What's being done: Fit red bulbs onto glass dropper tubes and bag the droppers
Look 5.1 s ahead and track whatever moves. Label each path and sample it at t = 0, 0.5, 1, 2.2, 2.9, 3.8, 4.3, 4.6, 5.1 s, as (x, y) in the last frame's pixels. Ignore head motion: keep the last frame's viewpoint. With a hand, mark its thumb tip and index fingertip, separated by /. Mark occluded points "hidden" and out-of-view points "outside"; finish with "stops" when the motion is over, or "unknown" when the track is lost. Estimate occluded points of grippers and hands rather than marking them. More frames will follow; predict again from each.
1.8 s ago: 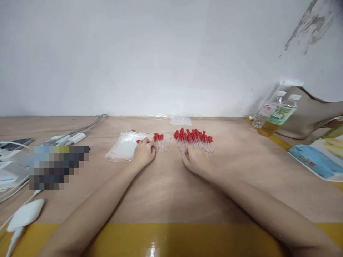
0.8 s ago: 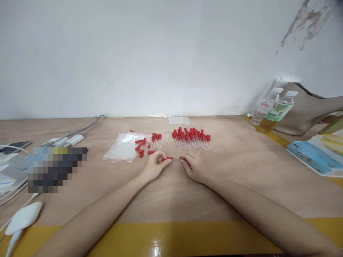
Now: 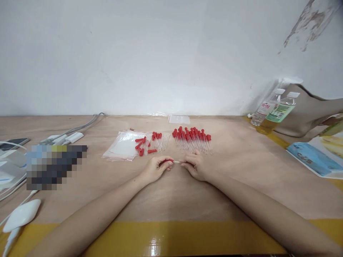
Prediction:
red rubber bulb: (152, 151) (152, 151) (152, 151) (153, 150) (164, 155) (167, 161) (167, 165) stops
glass dropper tube: hidden hidden hidden hidden (180, 152) (177, 162) (177, 164) stops
left hand: (172, 162)/(175, 162) (175, 166)/(175, 168) (175, 168)/(176, 169) (153, 151)/(152, 149) (166, 157)/(169, 155) (171, 162)/(172, 162) (173, 166)/(175, 168) stops
right hand: (183, 164)/(180, 165) (183, 163)/(180, 165) (179, 164)/(180, 171) (169, 141)/(170, 139) (184, 155)/(180, 153) (181, 164)/(178, 164) (183, 162)/(178, 164) (181, 162)/(179, 164) (176, 163)/(177, 169)

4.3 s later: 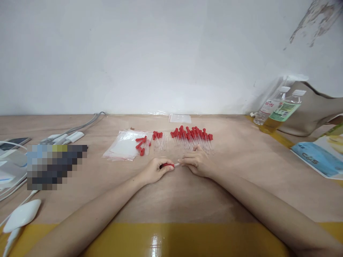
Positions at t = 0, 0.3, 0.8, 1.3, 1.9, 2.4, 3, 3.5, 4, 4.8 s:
red rubber bulb: (168, 165) (168, 164) (168, 165) (179, 136) hidden hidden hidden hidden hidden hidden
glass dropper tube: (178, 164) (178, 163) (177, 165) (182, 143) hidden hidden hidden hidden hidden hidden
red rubber bulb: hidden hidden hidden hidden hidden hidden hidden (161, 148) (168, 156) (167, 159)
glass dropper tube: hidden hidden hidden hidden hidden hidden (188, 151) (184, 150) (181, 155) (177, 160)
left hand: (174, 167)/(176, 168) (174, 166)/(175, 167) (174, 166)/(174, 167) (154, 151)/(152, 145) (153, 151)/(149, 148) (149, 147)/(146, 144) (150, 144)/(150, 148) (159, 149)/(160, 147) (168, 159)/(167, 156) (171, 161)/(171, 158)
right hand: (185, 162)/(179, 165) (182, 162)/(180, 165) (177, 163)/(178, 169) (182, 143)/(181, 143) (173, 138)/(172, 138) (168, 144)/(169, 143) (189, 154)/(189, 155) (190, 154)/(185, 153) (184, 157)/(181, 158) (182, 162)/(180, 163)

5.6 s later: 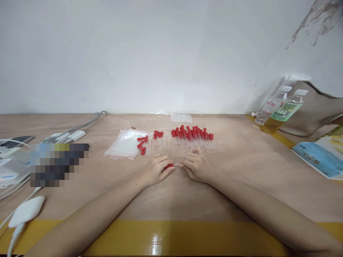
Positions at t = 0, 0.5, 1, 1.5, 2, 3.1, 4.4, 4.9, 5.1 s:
red rubber bulb: (169, 166) (170, 164) (188, 130) (188, 130) hidden hidden hidden hidden hidden
glass dropper tube: (178, 165) (176, 164) (190, 138) (188, 138) hidden hidden hidden hidden hidden
red rubber bulb: hidden hidden hidden hidden hidden (144, 138) (169, 158) (170, 164) (170, 165)
glass dropper tube: hidden hidden hidden hidden hidden (181, 152) (180, 159) (179, 163) (179, 164)
left hand: (174, 168)/(173, 167) (173, 166)/(173, 165) (151, 151)/(148, 142) (153, 154)/(147, 144) (152, 153)/(146, 144) (147, 138)/(143, 141) (172, 159)/(173, 159) (175, 165)/(175, 166) (176, 166)/(176, 167)
right hand: (182, 164)/(184, 166) (178, 163)/(180, 167) (191, 136)/(190, 136) (184, 139)/(186, 143) (169, 142)/(170, 141) (187, 157)/(183, 153) (184, 161)/(182, 161) (184, 162)/(180, 163) (182, 163)/(179, 164)

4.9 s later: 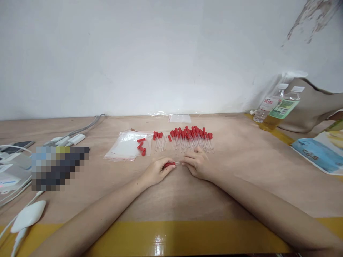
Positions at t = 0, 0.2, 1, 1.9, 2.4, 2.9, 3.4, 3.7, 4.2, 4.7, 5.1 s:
red rubber bulb: (170, 164) (170, 166) (172, 135) hidden hidden hidden hidden hidden hidden hidden hidden
glass dropper tube: (180, 163) (179, 164) (175, 143) hidden hidden hidden hidden hidden hidden hidden hidden
red rubber bulb: (140, 146) (140, 146) hidden (140, 150) (153, 155) (168, 161) (167, 159) (169, 164) (168, 167) (170, 164) (170, 138)
glass dropper tube: hidden hidden hidden hidden hidden (184, 151) (178, 160) (177, 163) (177, 165) (177, 164) (173, 145)
left hand: (175, 166)/(176, 166) (176, 167)/(176, 167) (145, 146)/(144, 145) (147, 150)/(145, 150) (143, 142)/(144, 145) (171, 161)/(170, 164) (171, 162)/(171, 162) (171, 165)/(173, 166) (173, 168)/(173, 170) (174, 166)/(174, 168) (145, 144)/(146, 143)
right hand: (184, 162)/(180, 163) (182, 163)/(179, 165) (175, 139)/(178, 145) (164, 137)/(168, 138) unknown

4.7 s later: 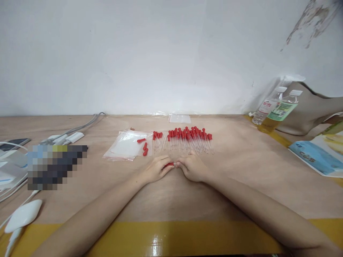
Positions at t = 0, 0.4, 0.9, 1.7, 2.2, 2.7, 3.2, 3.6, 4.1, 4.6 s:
red rubber bulb: (170, 164) (170, 138) hidden hidden hidden hidden hidden hidden hidden hidden
glass dropper tube: (177, 164) (174, 145) hidden hidden hidden hidden hidden hidden hidden hidden
red rubber bulb: (141, 141) (141, 141) (140, 140) (143, 143) (146, 145) (166, 158) (166, 156) (167, 158) (168, 164) (167, 166)
glass dropper tube: hidden hidden hidden hidden hidden (184, 151) (179, 158) (178, 160) (179, 163) (178, 164)
left hand: (174, 166)/(174, 168) (145, 144)/(146, 142) (141, 146)/(144, 143) (144, 145)/(144, 140) (146, 147)/(148, 144) (166, 159)/(168, 157) (168, 159)/(169, 157) (170, 159)/(170, 159) (172, 163)/(174, 165) (173, 166)/(175, 167)
right hand: (179, 164)/(179, 169) (174, 146)/(174, 148) (164, 138)/(164, 141) unknown

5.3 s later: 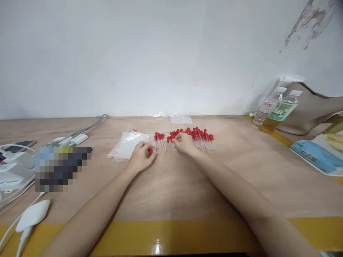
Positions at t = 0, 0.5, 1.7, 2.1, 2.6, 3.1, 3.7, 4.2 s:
red rubber bulb: (150, 151) (150, 153) (169, 159) (171, 158) (174, 165) (173, 167) (168, 134) hidden
glass dropper tube: hidden (162, 148) (184, 154) (181, 160) (182, 164) (180, 166) (169, 143) hidden
left hand: (155, 152)/(154, 148) (154, 154)/(155, 154) (174, 161)/(170, 160) (174, 161)/(174, 159) (177, 167)/(179, 167) (177, 167)/(179, 166) (150, 149)/(152, 145) (151, 150)/(154, 148)
right hand: (174, 140)/(175, 141) (166, 140)/(167, 140) (190, 159)/(185, 156) (186, 164)/(182, 164) (187, 164)/(182, 165) (183, 166)/(179, 169) (169, 139)/(168, 139) (164, 139)/(164, 140)

